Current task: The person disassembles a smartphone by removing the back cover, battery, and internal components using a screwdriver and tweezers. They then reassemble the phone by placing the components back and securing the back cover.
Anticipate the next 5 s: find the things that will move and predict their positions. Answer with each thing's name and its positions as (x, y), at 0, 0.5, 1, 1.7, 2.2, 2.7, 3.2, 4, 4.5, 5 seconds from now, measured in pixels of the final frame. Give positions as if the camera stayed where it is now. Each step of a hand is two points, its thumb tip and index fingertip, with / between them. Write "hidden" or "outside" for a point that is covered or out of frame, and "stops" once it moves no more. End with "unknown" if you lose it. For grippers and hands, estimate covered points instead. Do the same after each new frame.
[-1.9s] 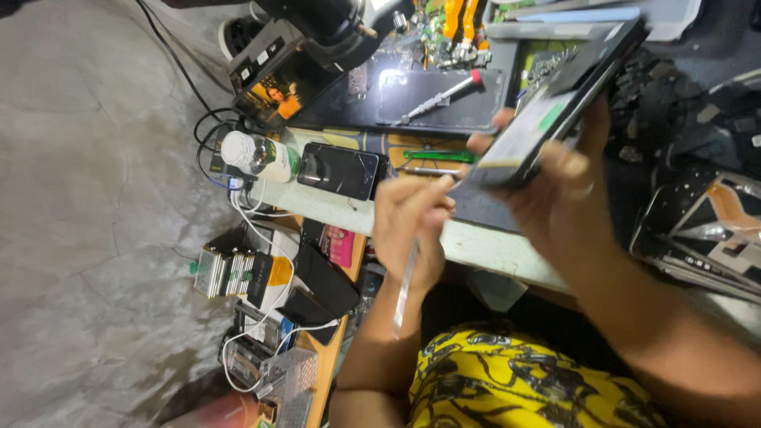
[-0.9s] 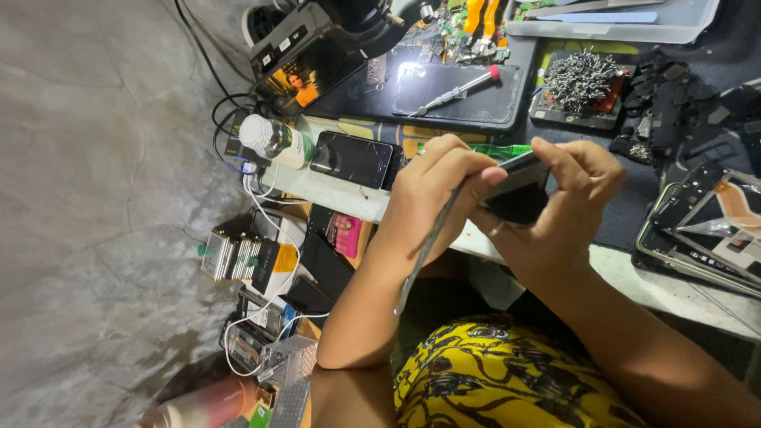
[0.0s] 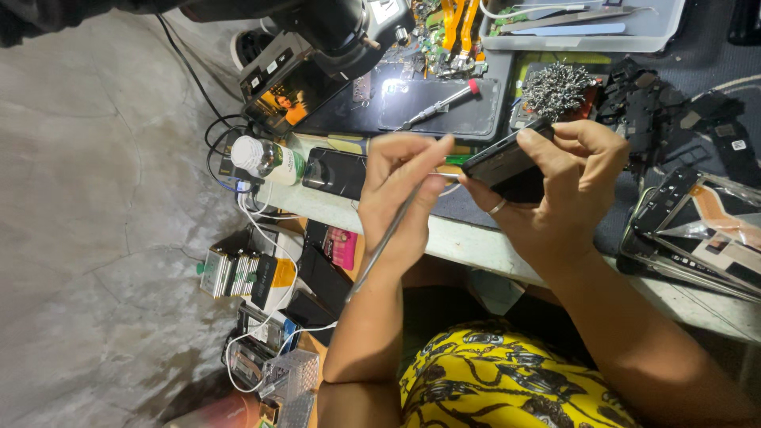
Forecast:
smartphone body with exposed battery: (511, 160) (506, 162) (513, 163) (515, 170) (514, 170) (514, 168) (512, 168) (520, 162) (537, 156) (531, 164)
black plastic phone midframe: (509, 147) (503, 149) (511, 150) (513, 158) (513, 160) (513, 157) (512, 157) (520, 162) (537, 156) (531, 164)
thin metal pry tool: (386, 238) (420, 252) (421, 245) (470, 275) (441, 256) (408, 254) (463, 266) (433, 249) (476, 233) (528, 241)
left hand: (443, 177)/(444, 143) (479, 193)/(458, 194) (481, 188)/(470, 184) (487, 188)/(482, 195) (467, 176)/(459, 190) (468, 192)/(452, 201) (478, 179)/(471, 196) (493, 193)/(474, 201) (531, 182)/(520, 180) (558, 175)/(555, 166)
right hand: (464, 181)/(529, 137) (463, 187)/(530, 140) (464, 192)/(532, 145) (477, 182)/(530, 147) (476, 179)/(537, 154) (469, 187)/(526, 147) (482, 182)/(527, 150) (506, 176)/(569, 142) (565, 138)/(596, 131) (575, 146)/(598, 149)

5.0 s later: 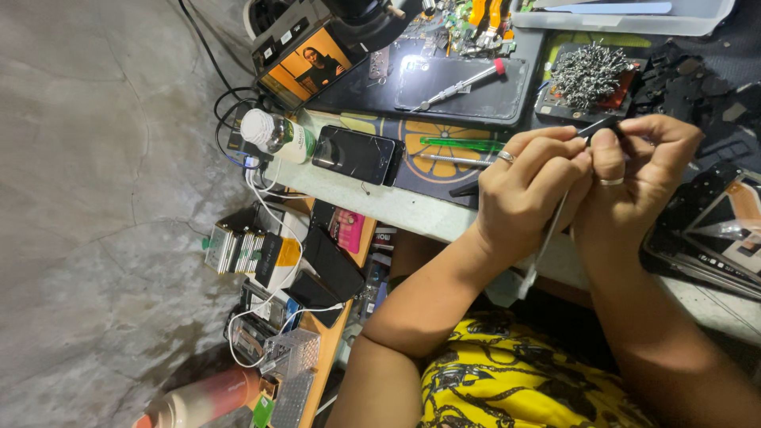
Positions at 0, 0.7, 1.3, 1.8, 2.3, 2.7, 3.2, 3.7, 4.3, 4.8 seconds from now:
smartphone body with exposed battery: (559, 149) (548, 153) (549, 157) (543, 159) (547, 184) (510, 185) (502, 183) (505, 178) (509, 193) (516, 197)
black plastic phone midframe: (559, 149) (545, 153) (546, 157) (540, 159) (543, 181) (506, 182) (500, 180) (501, 180) (503, 192) (504, 194)
thin metal pry tool: (551, 229) (533, 235) (485, 248) (463, 248) (444, 246) (447, 250) (440, 254) (399, 242) (433, 167) (443, 159)
left hand: (590, 161)/(589, 151) (563, 178)/(558, 168) (515, 185)/(515, 188) (491, 186)/(482, 199) (485, 188)/(475, 202) (485, 192)/(476, 202) (477, 191)/(465, 206) (446, 193)/(439, 197) (431, 183)/(406, 193) (433, 173)/(438, 160)
right hand: (607, 132)/(632, 137) (598, 140)/(621, 142) (604, 143)/(622, 145) (597, 141)/(616, 139) (537, 199)/(567, 165) (511, 186)/(521, 176) (515, 176)/(527, 180) (515, 174)/(530, 178) (510, 207)/(523, 192) (500, 226)/(509, 218)

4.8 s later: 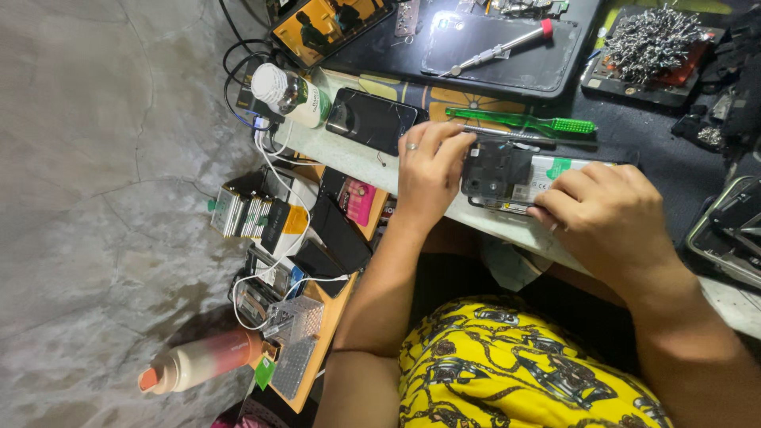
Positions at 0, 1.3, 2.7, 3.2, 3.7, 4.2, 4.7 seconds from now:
black plastic phone midframe: (541, 177) (523, 167) (550, 129) (555, 133) (549, 145) (551, 146) (533, 161)
left hand: (461, 149)/(469, 135) (447, 158)/(446, 150) (465, 155)/(468, 146) (510, 161)/(519, 144) (511, 166)/(518, 151) (506, 159)/(512, 151) (505, 161)/(510, 159)
right hand: (532, 213)/(544, 205) (540, 204)/(558, 166) (609, 144)/(579, 178) (590, 167)/(572, 199) (581, 180)/(550, 212) (596, 167)/(559, 189) (571, 181)/(554, 150)

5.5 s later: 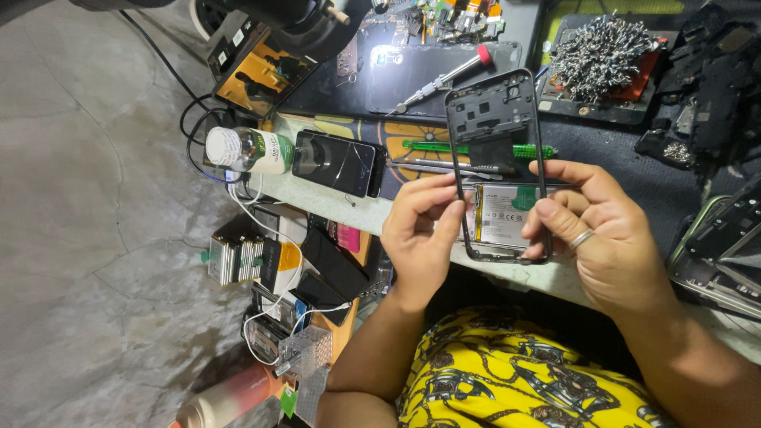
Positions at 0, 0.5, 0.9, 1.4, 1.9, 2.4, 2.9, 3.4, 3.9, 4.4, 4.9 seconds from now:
black plastic phone midframe: (498, 166) (496, 175) (485, 188) (484, 189) (479, 212) (415, 103) (433, 68) (422, 67) (417, 84) stops
silver screwdriver with red cap: (440, 81) (440, 81) (440, 81) (440, 81) (440, 81) (440, 81) (440, 81) (447, 94) (442, 111) (445, 104) (441, 98)
left hand: (459, 203)/(450, 188) (458, 198)/(440, 180) (446, 183)/(428, 172) (437, 191)/(415, 164) (440, 242)/(442, 230) (404, 143)/(400, 134) (431, 113)/(425, 92) (416, 108)/(420, 97) (411, 124)/(416, 110) (409, 124)/(426, 97) (403, 113)/(425, 94)
right hand: (548, 205)/(537, 172) (531, 231)/(531, 181) (520, 239)/(517, 193) (532, 220)/(519, 184) (536, 216)/(514, 184) (521, 208)/(520, 184) (555, 103)/(553, 90) (545, 43)/(544, 41) (548, 32)/(562, 20) (535, 30)/(549, 24) (521, 30)/(518, 15)

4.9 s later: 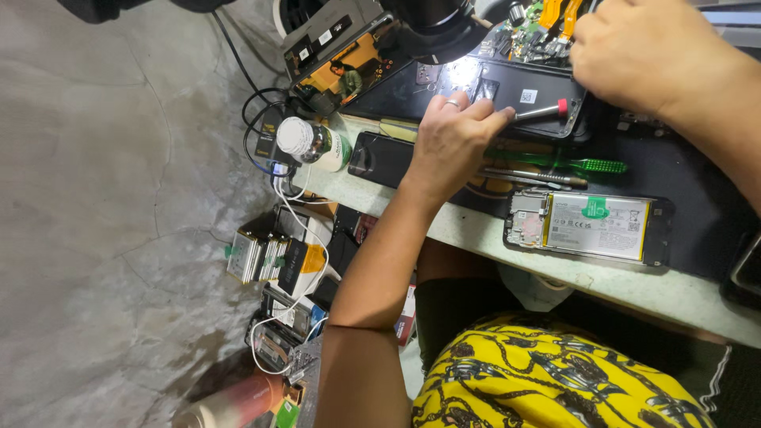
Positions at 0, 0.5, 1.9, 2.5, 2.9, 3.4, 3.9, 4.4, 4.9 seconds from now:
black plastic phone midframe: (511, 96) (521, 97) (522, 112) (528, 111) (525, 110) (516, 109) (503, 101) stops
silver screwdriver with red cap: (521, 115) (518, 128) (523, 142) (525, 158) (522, 208) (525, 192) (495, 240) (423, 251) (424, 255)
left hand: (486, 124)/(509, 109) (491, 133)/(507, 119) (505, 149)/(523, 135) (483, 161)/(513, 137) (496, 170)/(513, 141) (498, 158)/(513, 123) (514, 186)/(508, 176) (438, 207)/(443, 203) (430, 209)/(440, 200)
right hand: (605, 66)/(603, 53) (610, 50)/(629, 40) (561, 110)/(558, 91) (569, 114)/(568, 100) (565, 115)/(576, 102) (566, 105)/(579, 89) (668, 54)/(673, 84) (638, 236)/(647, 220) (577, 272)/(590, 239)

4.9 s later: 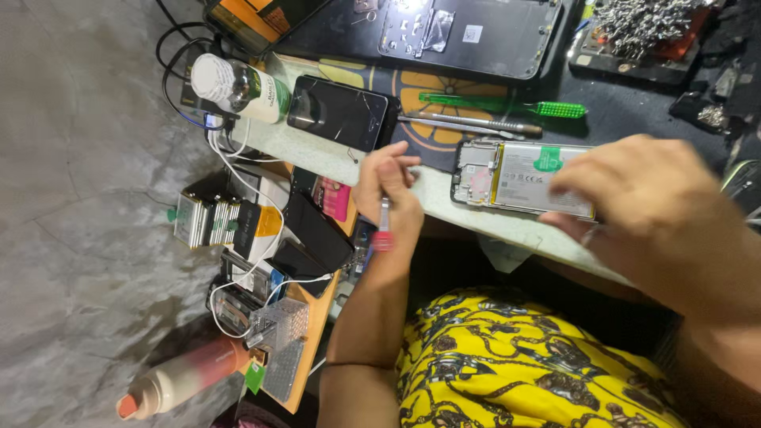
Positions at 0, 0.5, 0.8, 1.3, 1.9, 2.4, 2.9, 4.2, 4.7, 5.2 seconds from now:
smartphone body with exposed battery: (537, 178) (537, 178) (524, 184) (526, 194) (636, 62) (612, 79) (671, 45) (643, 58) (568, 99) (577, 94)
silver screwdriver with red cap: (385, 212) (364, 221) (358, 172) (355, 183) (452, 182) (446, 189) (480, 219) (473, 206) (435, 181) (436, 181)
left hand: (390, 160)/(402, 149) (383, 180)/(397, 168) (367, 153)/(405, 139) (352, 167)/(401, 155) (511, 154)/(499, 127) (506, 172)/(504, 155) (558, 195)/(530, 171) (543, 181)/(518, 156) (490, 159)/(474, 149) (490, 165)/(471, 144)
right hand: (547, 221)/(562, 184) (567, 224)/(573, 153) (565, 218)/(570, 142) (568, 188)/(564, 154) (592, 136)/(604, 86) (602, 137)/(591, 81) (617, 129)/(588, 78) (622, 128)/(618, 63) (589, 143)/(593, 75) (582, 148)/(599, 68)

